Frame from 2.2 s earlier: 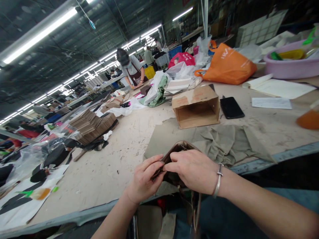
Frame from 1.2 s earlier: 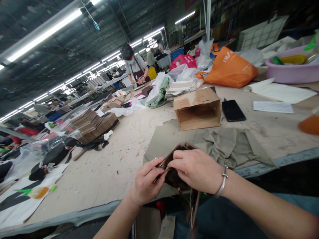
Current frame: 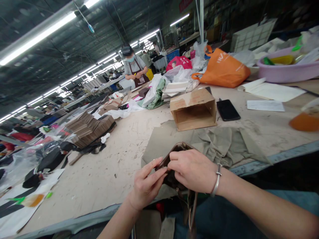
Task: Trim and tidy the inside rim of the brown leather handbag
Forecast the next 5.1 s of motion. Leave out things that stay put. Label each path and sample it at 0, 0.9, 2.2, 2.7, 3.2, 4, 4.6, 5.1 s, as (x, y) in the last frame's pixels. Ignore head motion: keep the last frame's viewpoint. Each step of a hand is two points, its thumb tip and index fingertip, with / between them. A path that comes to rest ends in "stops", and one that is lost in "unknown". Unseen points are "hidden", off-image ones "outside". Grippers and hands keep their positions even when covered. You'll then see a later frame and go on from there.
brown leather handbag: (179, 181) (175, 162) (173, 180) (176, 179) (179, 178) (177, 178) (181, 175) (180, 173)
left hand: (161, 176)/(167, 170) (165, 175)/(167, 174) (160, 169)/(155, 155) unknown
right hand: (175, 170)/(175, 173) (177, 170)/(174, 173) (166, 162)/(171, 166) unknown

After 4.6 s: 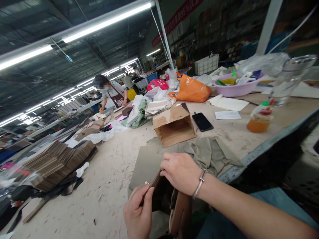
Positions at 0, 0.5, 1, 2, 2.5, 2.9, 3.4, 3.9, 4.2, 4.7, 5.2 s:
brown leather handbag: (170, 202) (170, 201) (166, 191) (173, 200) (171, 196) (173, 194) stops
left hand: (151, 191)/(153, 188) (151, 191)/(153, 189) (157, 194)/(154, 185) (155, 176)/(154, 186) (155, 176)/(154, 187) (161, 171)/(161, 174) (159, 167)/(160, 175) (160, 167)/(160, 176) (160, 168)/(159, 177) (160, 164)/(161, 172) (159, 161)/(158, 168)
right hand: (161, 171)/(167, 173) (162, 171)/(163, 168) (162, 171)/(164, 175) (165, 168)/(170, 167) (164, 164)/(168, 164) (165, 165)/(168, 165) (170, 163)/(164, 158) (168, 160)/(168, 162) (168, 160)/(168, 162) (169, 171)/(165, 152) (168, 167)/(167, 155)

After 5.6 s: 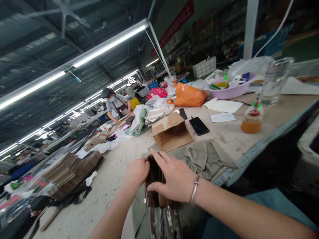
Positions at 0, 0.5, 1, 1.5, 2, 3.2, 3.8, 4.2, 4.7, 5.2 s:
brown leather handbag: (159, 191) (159, 191) (161, 194) (164, 196) (166, 198) (168, 203) (168, 203) (167, 204) (172, 213) (170, 211)
left hand: (146, 161)/(146, 167) (140, 166)/(141, 175) (135, 191)/(133, 205) (143, 191)/(142, 181) (154, 176)/(153, 179) (152, 177)/(150, 184) (151, 179)/(147, 180) (150, 179)/(147, 182) (173, 226)/(170, 210) (158, 213)/(157, 217)
right hand: (151, 187)/(153, 149) (164, 189)/(162, 152) (178, 159)/(167, 144) (167, 174)/(168, 172) (164, 173)/(169, 175) (160, 176)/(167, 178) (157, 184)/(154, 173) (164, 191)/(156, 164) (154, 183)/(161, 177) (155, 196)/(161, 186)

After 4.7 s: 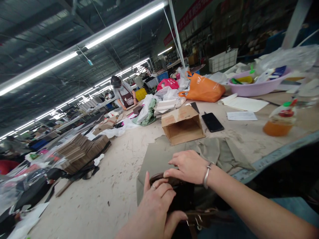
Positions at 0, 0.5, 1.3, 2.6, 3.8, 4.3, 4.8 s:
brown leather handbag: (183, 202) (181, 201) (170, 190) (168, 185) (169, 187) stops
left hand: (185, 215)/(181, 200) (169, 200)/(166, 204) (156, 177)/(154, 177) (158, 158)/(157, 160) (158, 164)/(158, 155) (161, 164)/(163, 157) (161, 163)/(163, 158)
right hand: (165, 172)/(171, 167) (166, 183)/(171, 175) (173, 165)/(178, 166) (169, 174)/(176, 169) (166, 159)/(173, 163) (168, 162)/(178, 166) (164, 166)/(172, 165)

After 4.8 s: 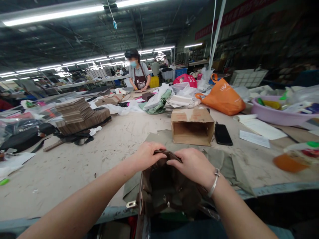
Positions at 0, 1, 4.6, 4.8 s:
brown leather handbag: (167, 185) (174, 183) (158, 180) (153, 184)
left hand: (166, 156)/(168, 152) (133, 183)/(128, 165) unknown
right hand: (170, 161)/(177, 163) (183, 162)/(188, 165) (158, 158)/(162, 157) (158, 155)/(157, 155)

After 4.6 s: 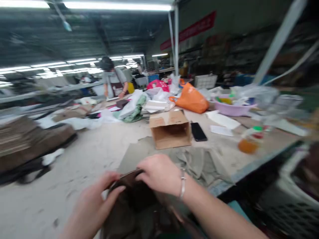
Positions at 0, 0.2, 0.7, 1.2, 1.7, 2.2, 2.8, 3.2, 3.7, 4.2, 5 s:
brown leather handbag: (140, 209) (135, 217) (139, 217) (140, 217) (135, 226) (133, 231) (134, 227) (133, 226) (135, 225) (134, 222) (138, 222)
right hand: (136, 179)/(141, 176) (137, 174)/(136, 175) (140, 172)/(136, 169) (141, 172)/(135, 167) (131, 180)/(128, 183) (128, 181)/(127, 184) (129, 180)/(133, 181) (130, 178)/(132, 181) (132, 176)/(135, 180) (133, 177)/(130, 177) (131, 178)/(129, 181)

